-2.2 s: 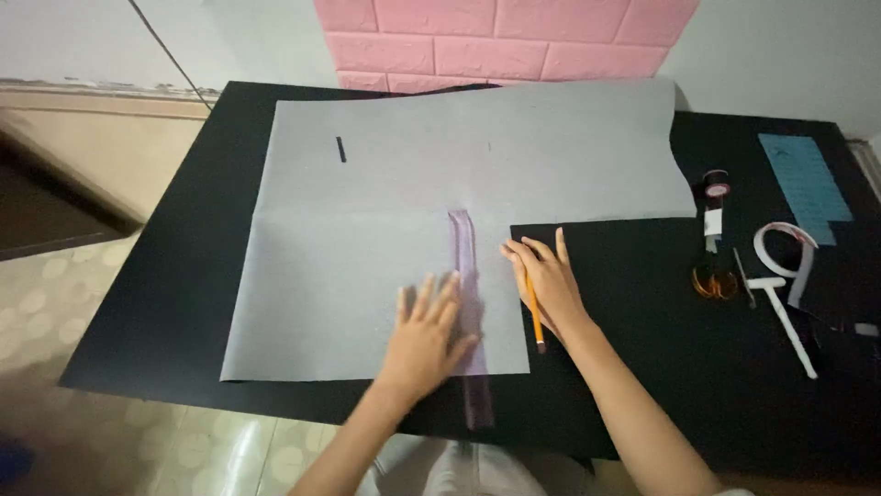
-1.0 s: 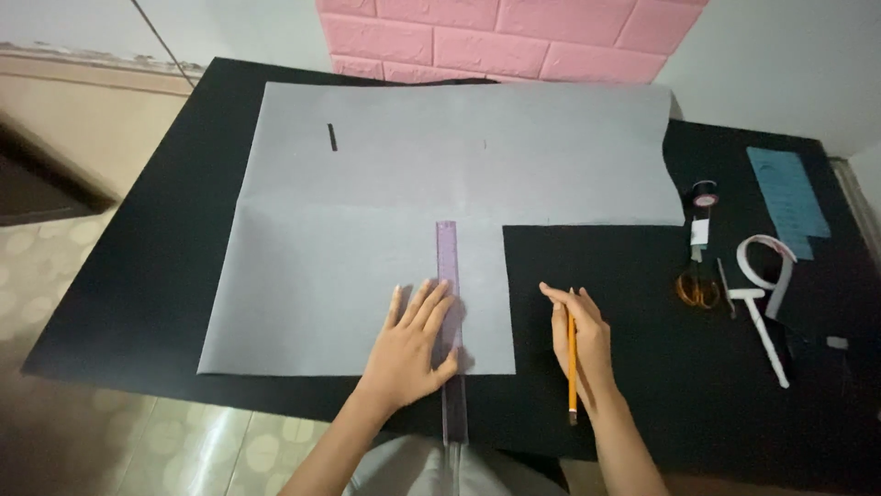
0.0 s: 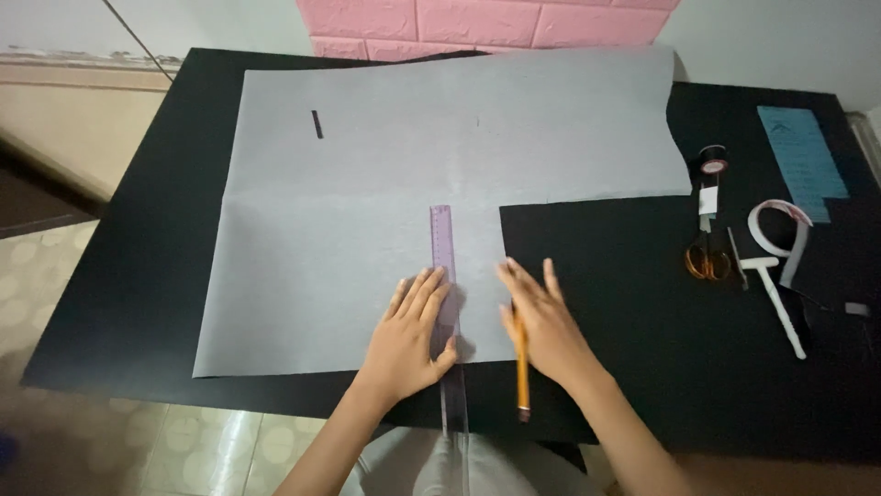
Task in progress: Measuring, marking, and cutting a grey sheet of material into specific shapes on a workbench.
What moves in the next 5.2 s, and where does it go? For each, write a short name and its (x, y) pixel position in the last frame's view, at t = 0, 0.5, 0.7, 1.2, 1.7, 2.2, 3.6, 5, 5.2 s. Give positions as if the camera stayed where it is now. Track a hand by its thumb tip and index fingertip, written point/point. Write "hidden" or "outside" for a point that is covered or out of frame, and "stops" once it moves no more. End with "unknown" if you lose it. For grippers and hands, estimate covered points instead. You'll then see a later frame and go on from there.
grey sheet of material: (402, 198) (402, 198) (402, 198) (403, 197) (402, 184) stops
orange pencil: (522, 364) (501, 352) (494, 329) (496, 242) (522, 201) (528, 199) (562, 222) (634, 225) (634, 224)
left hand: (454, 344)/(450, 290) (453, 344)/(450, 290) (450, 344)/(446, 294) (397, 226)/(392, 187) (398, 187)/(391, 153) (447, 316)/(450, 256) (449, 310)/(444, 262) stops
right hand: (506, 307)/(497, 273) (490, 304)/(490, 263) (483, 277)/(494, 244) (499, 205)/(511, 173) (521, 166)/(536, 142) (522, 166)/(537, 140) (550, 186)/(563, 167) (615, 191)/(585, 183) (611, 191)/(588, 183)

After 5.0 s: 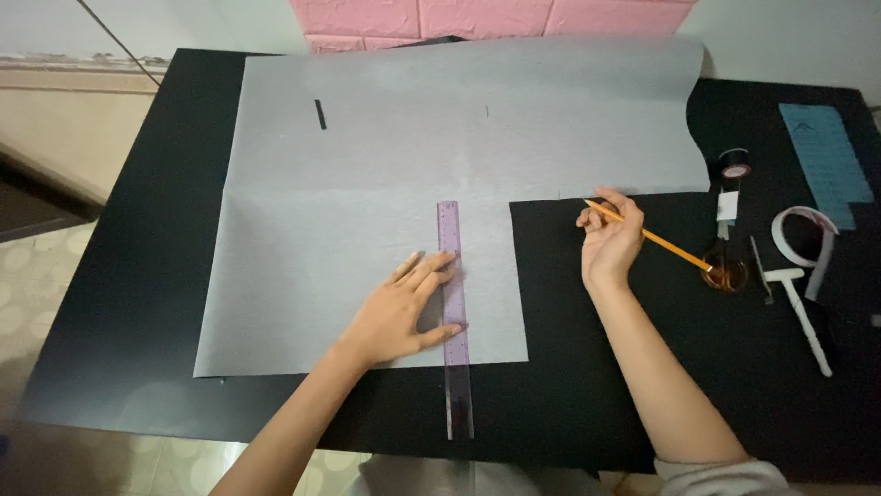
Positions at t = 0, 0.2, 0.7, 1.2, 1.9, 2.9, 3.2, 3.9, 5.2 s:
orange pencil: (652, 237) (652, 236) (566, 228) (505, 224) (494, 218) (504, 293) (507, 330) (519, 403) (481, 250)
right hand: (632, 201)/(600, 192) (628, 200)/(603, 192) (519, 207)/(529, 207) (486, 195)/(479, 215) (471, 194)/(474, 218) (483, 262)/(491, 290) (482, 294)/(490, 323) (489, 361)/(504, 393) (456, 254)/(467, 285)

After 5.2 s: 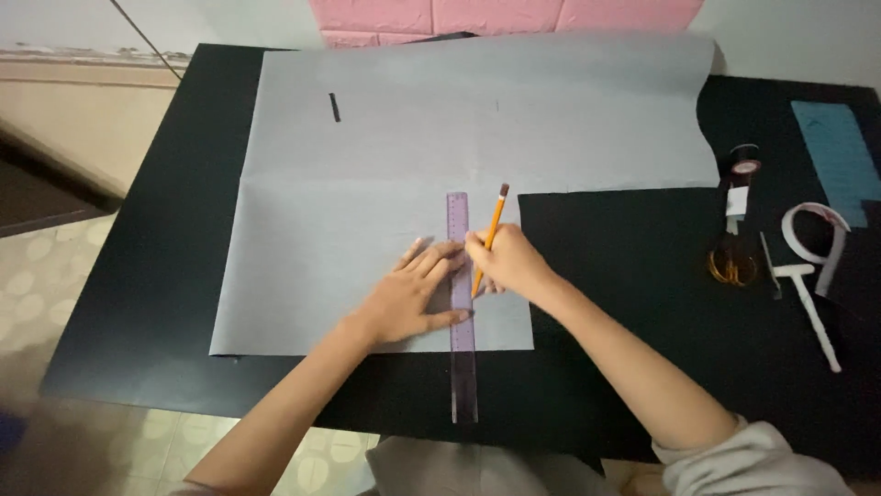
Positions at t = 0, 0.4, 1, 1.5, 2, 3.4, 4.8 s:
purple transparent ruler: (461, 303) (461, 303) (460, 304) (466, 303) (534, 347) (520, 250) (529, 204)
orange pencil: (490, 238) (491, 179) (492, 140) (568, 181) (601, 375) (602, 263) (583, 198)
left hand: (468, 321)/(461, 269) (469, 318)/(462, 269) (470, 320)/(463, 270) (479, 317)/(467, 268) (515, 393)/(502, 340) (522, 347)/(501, 280) (519, 241)/(501, 213)
right hand: (465, 242)/(475, 273) (472, 181)/(475, 212) (475, 139)/(475, 170) (536, 155)/(529, 163) (571, 383)/(563, 339) (588, 279)/(555, 238) (550, 213)/(554, 200)

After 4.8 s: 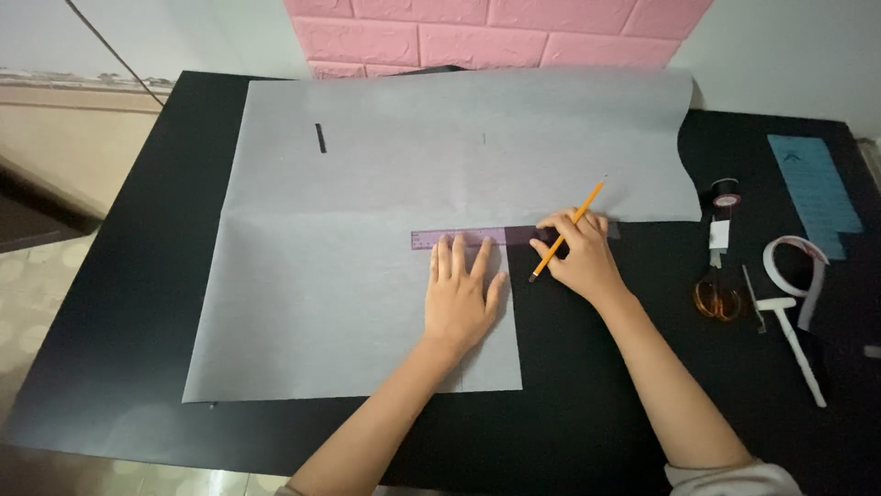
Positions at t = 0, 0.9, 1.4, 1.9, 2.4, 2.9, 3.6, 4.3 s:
orange pencil: (569, 229) (564, 231) (574, 229) (512, 195) (511, 201) (507, 191) (555, 186) (543, 222)
right hand: (536, 243)/(540, 230) (532, 241)/(537, 231) (533, 235)/(550, 217) (483, 181)/(485, 192) (489, 186)/(478, 213) (487, 181)/(485, 209) (535, 176)/(532, 207) (518, 220)/(522, 227)

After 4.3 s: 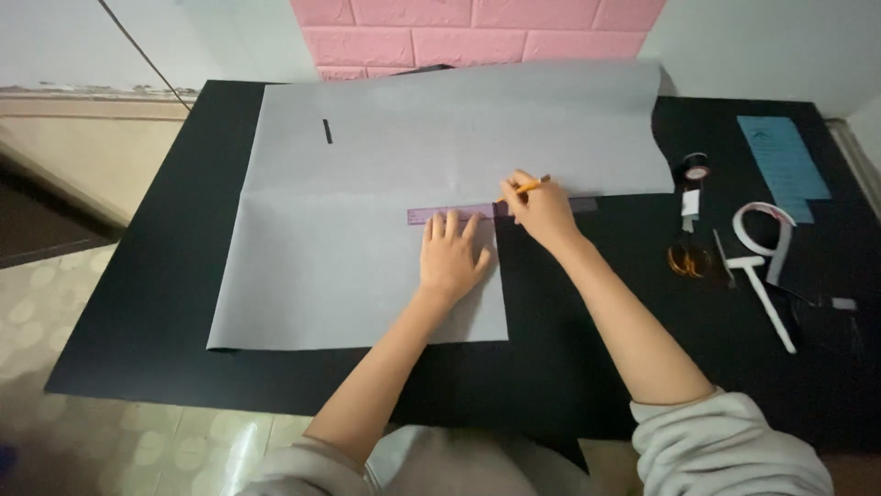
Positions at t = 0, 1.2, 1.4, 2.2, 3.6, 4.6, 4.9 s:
purple transparent ruler: (501, 211) (504, 226) (504, 226) (504, 226) (543, 234) (701, 198) (701, 198)
orange pencil: (524, 189) (500, 280) (388, 481) (546, 241) (613, 243) (811, 185) (736, 192)
left hand: (486, 253)/(478, 217) outside outside (416, 308)/(391, 267) (240, 289)/(233, 274) (433, 348)/(428, 308) (432, 340)/(427, 300)
right hand: (502, 187)/(506, 195) (471, 314)/(463, 265) outside/(331, 450) (521, 244)/(518, 211) (605, 266)/(591, 232) (802, 168)/(785, 197) (719, 185)/(740, 208)

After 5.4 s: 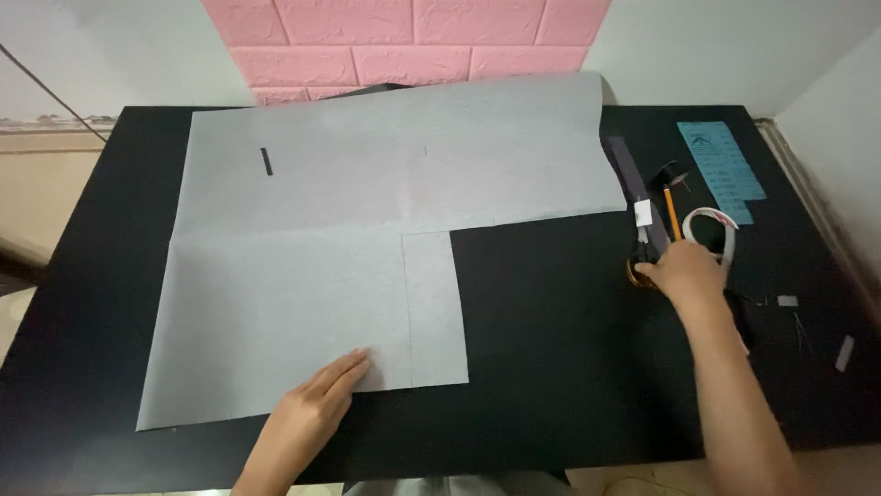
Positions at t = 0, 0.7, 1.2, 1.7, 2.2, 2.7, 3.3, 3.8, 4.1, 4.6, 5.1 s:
grey sheet of material: (352, 230) (353, 231) (354, 252) (357, 253) (366, 259) (368, 270) stops
orange-handled scissors: (643, 252) (643, 341) (538, 369) (516, 340) (536, 320) (541, 427) (475, 450) stops
left hand: (344, 397)/(368, 361) (363, 383)/(377, 370) (388, 389)/(397, 369) (412, 385)/(410, 375) (439, 395)/(467, 388) (442, 372)/(452, 365) (437, 383)/(450, 394) (442, 391)/(452, 394) (443, 391)/(449, 394) stops
right hand: (639, 264)/(664, 272) (649, 368)/(647, 362) (532, 373)/(499, 383) (492, 353)/(503, 378) (507, 344)/(518, 355) (553, 429)/(524, 486) (467, 457)/outside (457, 460)/outside stops

